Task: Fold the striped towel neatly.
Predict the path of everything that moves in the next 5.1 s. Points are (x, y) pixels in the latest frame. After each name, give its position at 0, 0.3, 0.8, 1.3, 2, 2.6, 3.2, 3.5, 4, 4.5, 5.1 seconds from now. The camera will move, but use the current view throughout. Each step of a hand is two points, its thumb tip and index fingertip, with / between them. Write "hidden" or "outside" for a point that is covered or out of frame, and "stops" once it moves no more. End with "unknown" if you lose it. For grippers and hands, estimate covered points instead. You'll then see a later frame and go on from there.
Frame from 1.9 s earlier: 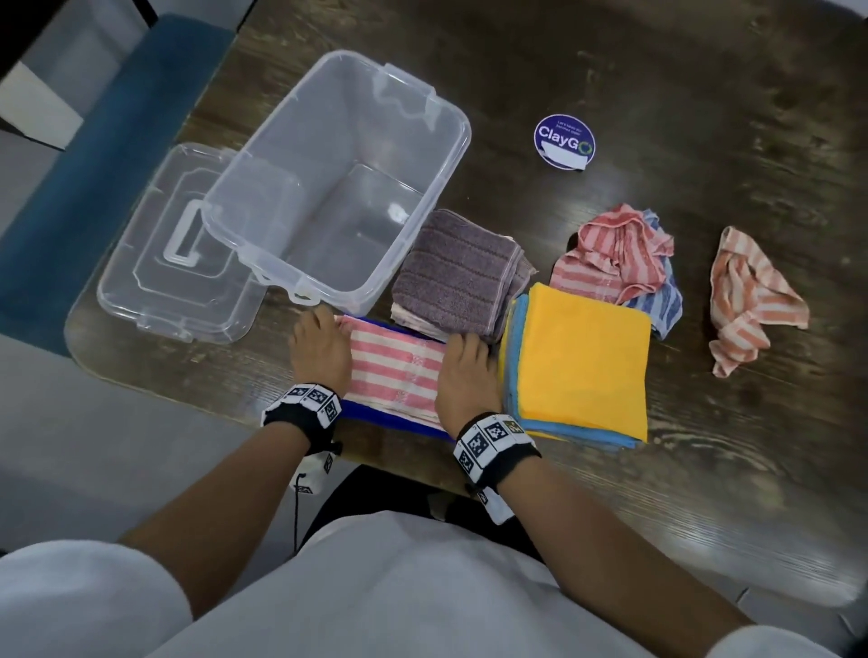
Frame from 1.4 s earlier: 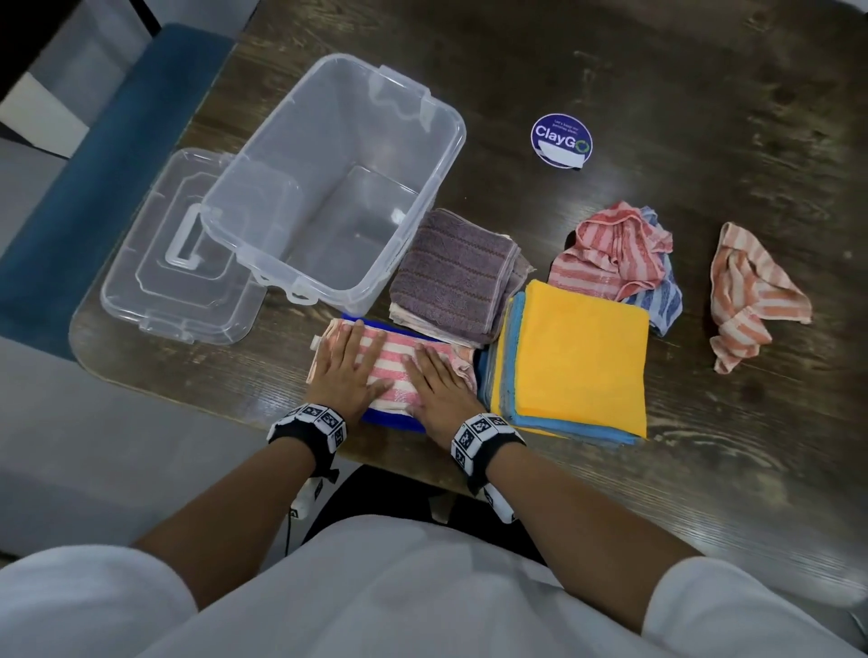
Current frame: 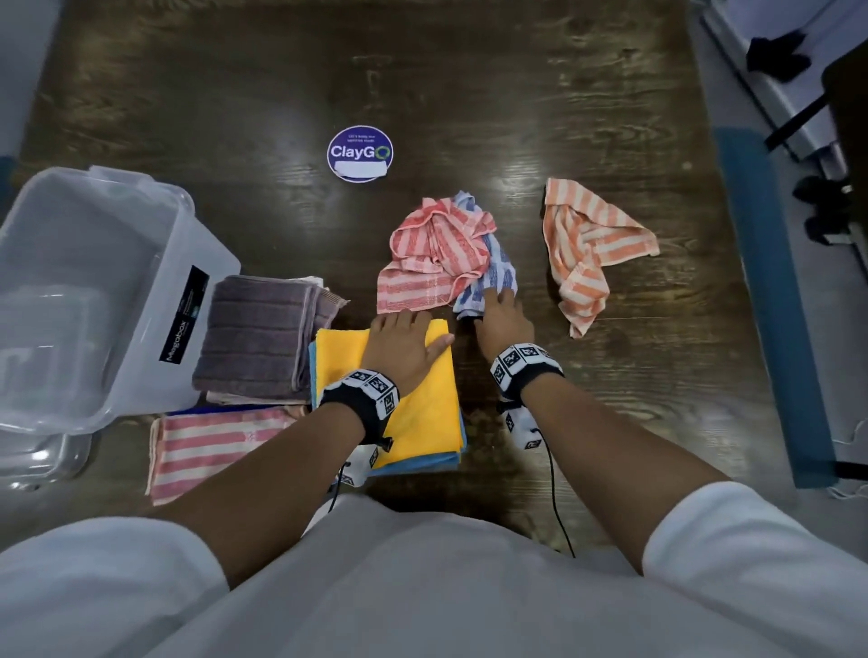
blue and white striped towel: (491, 271) (487, 272) (462, 276) (444, 235) (377, 103) (435, 175) (454, 177) (413, 255) (433, 243) (439, 222) (443, 229)
left hand: (447, 333)/(423, 324) (446, 334)/(422, 324) (454, 310)/(433, 275) (431, 152)/(430, 151) outside (401, 127)/(396, 102) (436, 235)/(463, 199) (377, 129)/(415, 102) (358, 197)/(336, 154) (360, 162)/(359, 120) (353, 126)/(370, 117)
right hand: (483, 323)/(490, 295) (485, 312)/(491, 305) (487, 234)/(487, 240) (499, 114)/(462, 98) outside outside outside (454, 1)/(390, 100) (458, 130)/(465, 187) (508, 148)/(497, 130) (515, 118)/(522, 98)

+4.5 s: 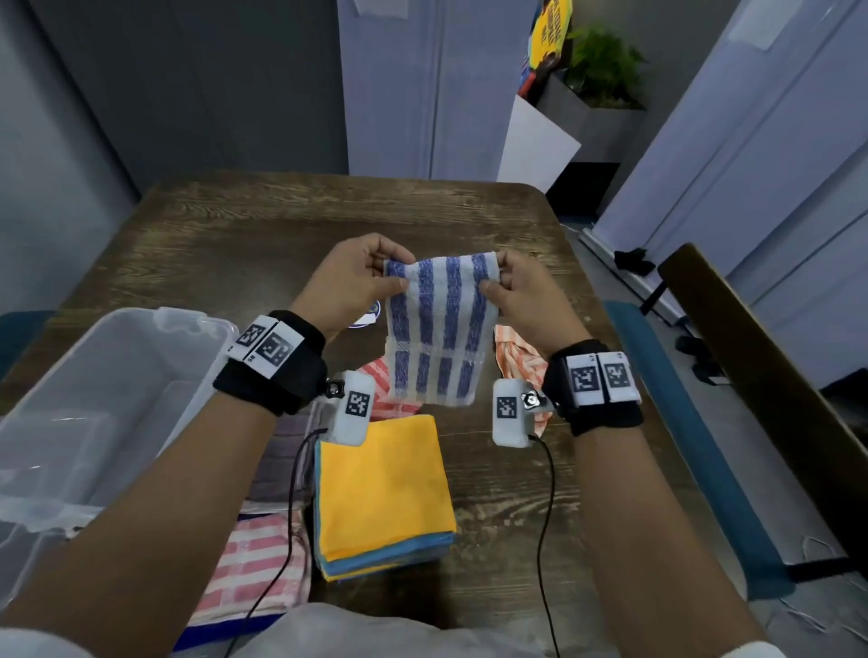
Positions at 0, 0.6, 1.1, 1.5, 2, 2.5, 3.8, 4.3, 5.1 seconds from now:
blue and white striped towel: (439, 327) (442, 332) (444, 299) (449, 352) (441, 339) (385, 343) (212, 585) (209, 574) (208, 565)
left hand: (405, 287)/(407, 268) (400, 271)/(409, 268) (402, 240)/(416, 249) (460, 276)/(452, 249) (461, 293)/(444, 276) (375, 240)/(349, 274) (142, 558)/(143, 577) (146, 541)/(143, 553) (216, 568)/(191, 530)
right hand: (480, 283)/(474, 275) (483, 269)/(486, 261) (497, 250)/(497, 253) (477, 255)/(469, 267) (503, 241)/(465, 276) (404, 394)/(398, 395) (269, 548)/(268, 522) (285, 538)/(285, 529) (247, 595)/(230, 541)

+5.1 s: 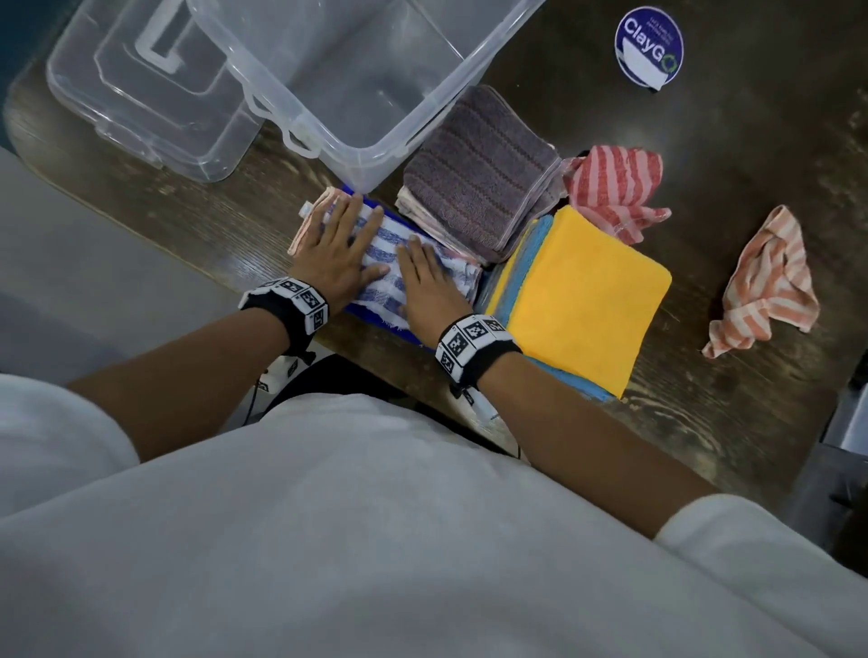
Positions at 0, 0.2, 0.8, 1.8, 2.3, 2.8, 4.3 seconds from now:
red and pink striped towel: (616, 190) (616, 190) (616, 190) (616, 190) (619, 195) (741, 187) (766, 275)
left hand: (387, 263)/(374, 209) (389, 262)/(373, 209) (404, 232)/(396, 229) (638, 299)/(608, 255) (637, 296)/(611, 254) (673, 261)/(675, 222) outside
right hand: (401, 303)/(404, 246) (408, 303)/(405, 244) (459, 275)/(446, 271) (653, 242)/(669, 200) (673, 230)/(658, 224) outside outside

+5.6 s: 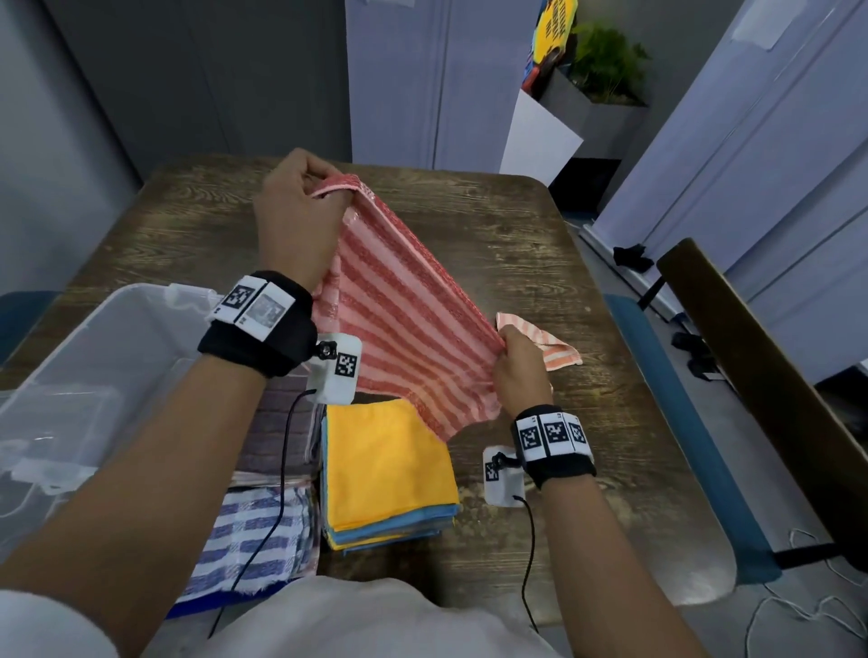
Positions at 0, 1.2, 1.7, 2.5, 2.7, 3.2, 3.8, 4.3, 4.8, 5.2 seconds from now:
red and pink striped towel: (404, 319) (408, 366) (447, 403) (447, 402) (445, 394) (415, 291) (415, 298) (441, 352) (425, 357) (403, 317)
left hand: (347, 181)/(341, 180) (381, 300)/(381, 310) (451, 382)/(451, 382) (453, 382)/(459, 372) (446, 347)/(454, 351) (372, 204)/(389, 207) (316, 236)/(331, 236) (425, 284)/(419, 262) (434, 292)/(431, 297) (361, 213)/(353, 219)
right hand: (505, 361)/(491, 353) (468, 375)/(461, 399) (452, 381)/(439, 385) (467, 369)/(462, 357) (468, 353)/(454, 351) (462, 322)/(466, 329) (507, 258)/(485, 258) (449, 284)/(425, 299) (471, 271)/(419, 301) (439, 339)/(433, 346)

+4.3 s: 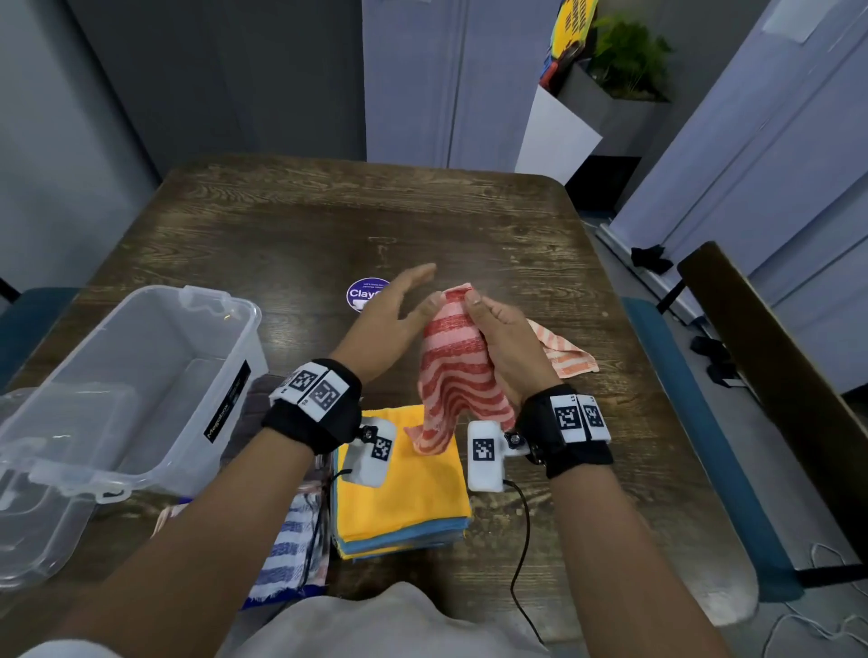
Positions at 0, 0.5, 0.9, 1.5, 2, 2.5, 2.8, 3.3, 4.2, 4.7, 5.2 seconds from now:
red and pink striped towel: (456, 366) (439, 371) (417, 328) (406, 338) (434, 399) (434, 399) (438, 391) (440, 331) (460, 335) (423, 341) (359, 387)
left hand: (440, 295)/(434, 271) (449, 303)/(446, 308) (376, 222)/(368, 228) (340, 238)/(341, 236) (452, 324)/(453, 321) (450, 321)/(452, 315) (454, 321)/(454, 312) (420, 271)/(427, 287) (443, 308)/(454, 314) (414, 309)/(415, 297) (307, 328)/(301, 328)
right hand: (465, 296)/(440, 310) (489, 283)/(433, 312) (453, 351)/(447, 358) (489, 322)/(475, 337) (457, 330)/(444, 339) (467, 321)/(445, 329) (466, 328)/(447, 325) (472, 322)/(469, 313) (497, 262)/(484, 270) (450, 328)/(439, 316) (374, 370)/(355, 347)

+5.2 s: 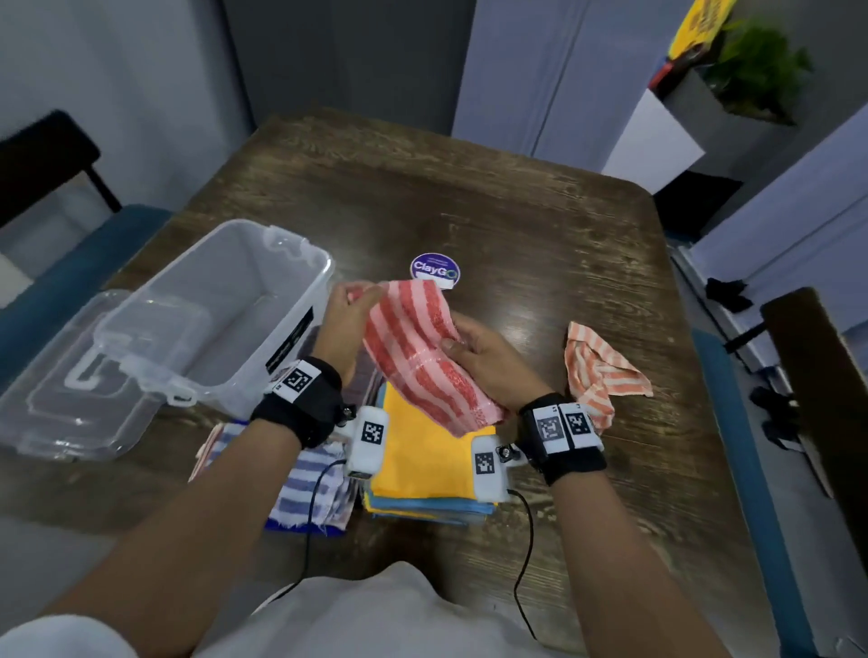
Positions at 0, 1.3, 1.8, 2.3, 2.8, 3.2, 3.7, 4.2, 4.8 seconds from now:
red and pink striped towel: (423, 353) (260, 465) (271, 469) stops
orange and white striped towel: (599, 372) (599, 372) (599, 372) (599, 372) (599, 372) (599, 372) (599, 372) (599, 372) (584, 393)
left hand: (385, 285)/(377, 285) (182, 442)/(189, 471) (219, 427)/(208, 441) (261, 471)/(245, 431) (269, 465)/(246, 423) (308, 426)/(307, 422) (485, 401)/(472, 374) (490, 430)/(472, 390) (490, 427)/(471, 390)
right hand: (440, 340)/(426, 314) (303, 429)/(314, 432) (334, 463)/(329, 426) (278, 495)/(282, 450) (292, 500)/(285, 453) (349, 452)/(343, 458) (542, 400)/(534, 404) (581, 426)/(582, 387) (554, 434)/(557, 434)

